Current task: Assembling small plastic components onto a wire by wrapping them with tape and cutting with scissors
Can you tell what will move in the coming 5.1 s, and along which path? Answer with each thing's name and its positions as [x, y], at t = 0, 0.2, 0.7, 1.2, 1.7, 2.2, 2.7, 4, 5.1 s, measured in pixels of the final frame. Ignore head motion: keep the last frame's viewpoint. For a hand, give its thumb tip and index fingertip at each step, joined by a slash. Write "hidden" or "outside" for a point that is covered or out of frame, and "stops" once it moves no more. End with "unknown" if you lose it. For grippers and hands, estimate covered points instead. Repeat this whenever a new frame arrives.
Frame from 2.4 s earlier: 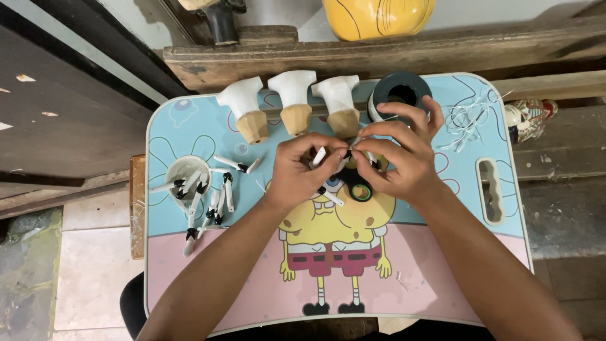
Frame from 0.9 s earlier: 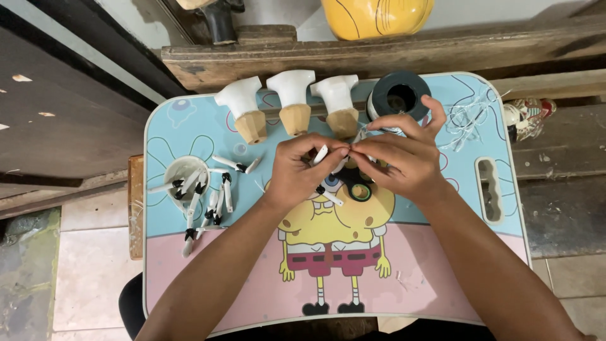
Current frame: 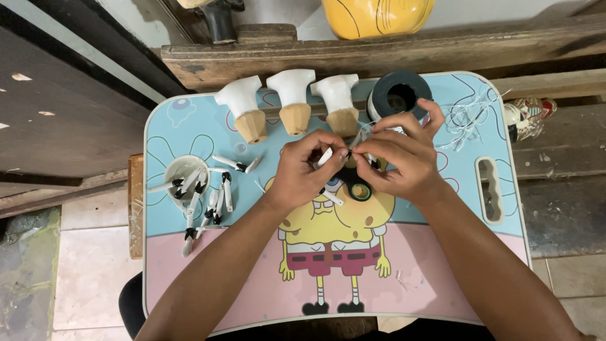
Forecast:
thin white wire: [358, 138] [360, 138] [363, 135] [363, 137] [362, 138] [361, 138] [360, 131] [354, 143] [345, 141]
left hand: [341, 151]/[343, 147] [347, 155]/[344, 143] [339, 146]/[352, 129] [346, 154]/[355, 137] [348, 153]/[356, 138] [348, 153]/[357, 141] [344, 148]/[353, 132] [333, 143]/[340, 130] [332, 141]/[333, 137]
right hand: [353, 148]/[358, 155] [359, 143]/[364, 151] [363, 139]/[369, 146] [362, 138]/[368, 148] [360, 141]/[367, 149] [359, 140]/[365, 150] [359, 137]/[361, 138] [353, 144]/[354, 139] [354, 142]/[356, 140]

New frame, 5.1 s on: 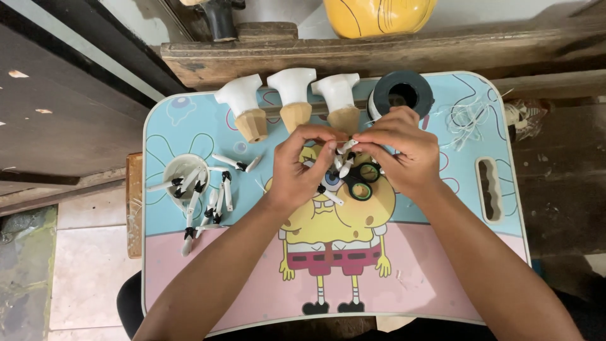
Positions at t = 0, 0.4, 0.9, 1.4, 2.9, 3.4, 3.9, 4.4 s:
left hand: [333, 141]/[335, 137] [327, 138]/[330, 136] [339, 144]/[334, 110] [341, 143]/[343, 133] [340, 143]/[334, 131] [343, 144]/[337, 126] [341, 143]/[338, 136] [326, 135]/[328, 133]

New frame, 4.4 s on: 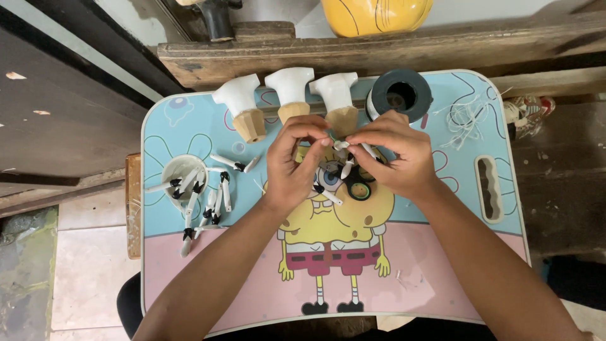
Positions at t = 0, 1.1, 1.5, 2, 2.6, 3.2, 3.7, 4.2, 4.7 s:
thin white wire: [339, 142] [346, 142] [348, 141] [348, 141] [351, 142] [349, 139] stops
left hand: [323, 135]/[325, 133] [344, 147]/[344, 137] [342, 146]/[341, 137] [342, 143]/[342, 136] [349, 145]/[350, 135] [344, 143]/[342, 134] stops
right hand: [350, 145]/[350, 140] [353, 142]/[350, 142] [352, 146]/[353, 138] [352, 145]/[353, 138] [349, 144]/[350, 137] [351, 141]/[351, 133] [358, 135]/[357, 133] [355, 137]/[357, 120] [357, 135]/[354, 127]

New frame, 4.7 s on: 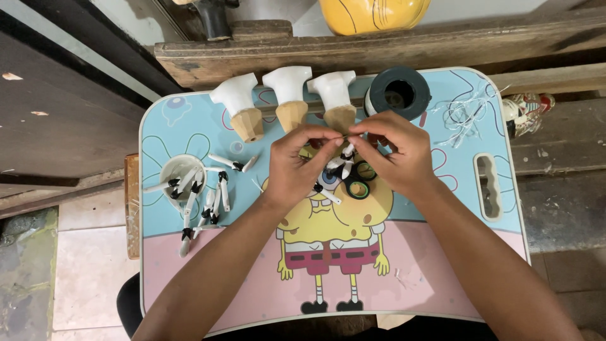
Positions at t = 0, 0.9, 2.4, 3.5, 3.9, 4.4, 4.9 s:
white jointed plastic piece with black tape: [321, 190] [321, 190] hidden [321, 134] [330, 137] stops
left hand: [340, 140]/[339, 134] [339, 140]/[338, 134] [334, 201]/[339, 200] [322, 136]/[327, 123] [331, 138]/[335, 123] [334, 140]/[338, 125] [336, 142]/[338, 128]

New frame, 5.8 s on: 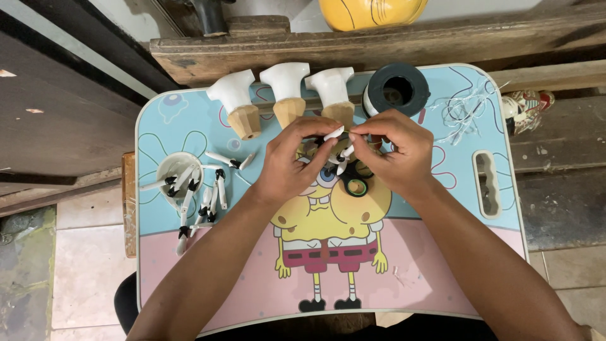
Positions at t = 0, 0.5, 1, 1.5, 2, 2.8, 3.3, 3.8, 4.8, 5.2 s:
white jointed plastic piece with black tape: [330, 135] [331, 135] [332, 135] [332, 136] [334, 137] [339, 135] [334, 142] [344, 140] [328, 147] [330, 154]
left hand: [336, 138]/[335, 125] [335, 137]/[332, 124] [332, 139]/[331, 126] [335, 138]/[332, 126] [341, 139]/[336, 127] [340, 139]/[343, 125] [338, 145]/[341, 130] [346, 151]/[346, 134] [330, 134]/[333, 126] [332, 134]/[335, 126]
right hand: [353, 130]/[355, 130] [353, 129]/[355, 130] [352, 128]/[355, 130] [351, 128]/[353, 130] [351, 129]/[353, 129] [343, 140]/[352, 127] stops

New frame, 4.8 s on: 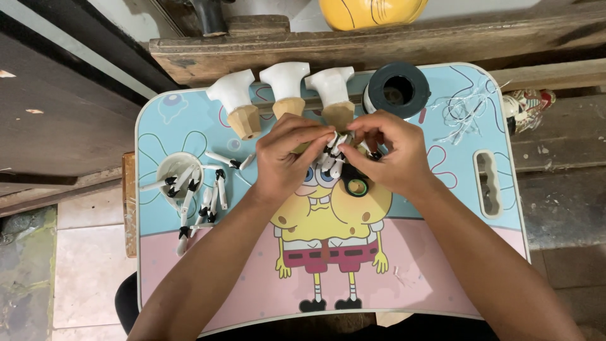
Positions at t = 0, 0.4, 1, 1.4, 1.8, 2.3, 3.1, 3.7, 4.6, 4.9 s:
white jointed plastic piece with black tape: [329, 147] [331, 154] [332, 157] [339, 156] [327, 160] [324, 163] [321, 162] stops
black spool of white wire: [397, 91] [397, 91] [397, 91] [397, 91] [397, 91] [397, 91] [397, 91] [395, 92] [414, 91] [415, 91]
right hand: [343, 146]/[351, 128] [342, 144]/[348, 135] [348, 143]/[351, 130] [348, 144]/[351, 134] [343, 142]/[344, 134] [342, 138]/[343, 133] [387, 120]/[369, 118] [399, 124]/[390, 101] [388, 141]/[388, 138] [388, 146]/[392, 150]

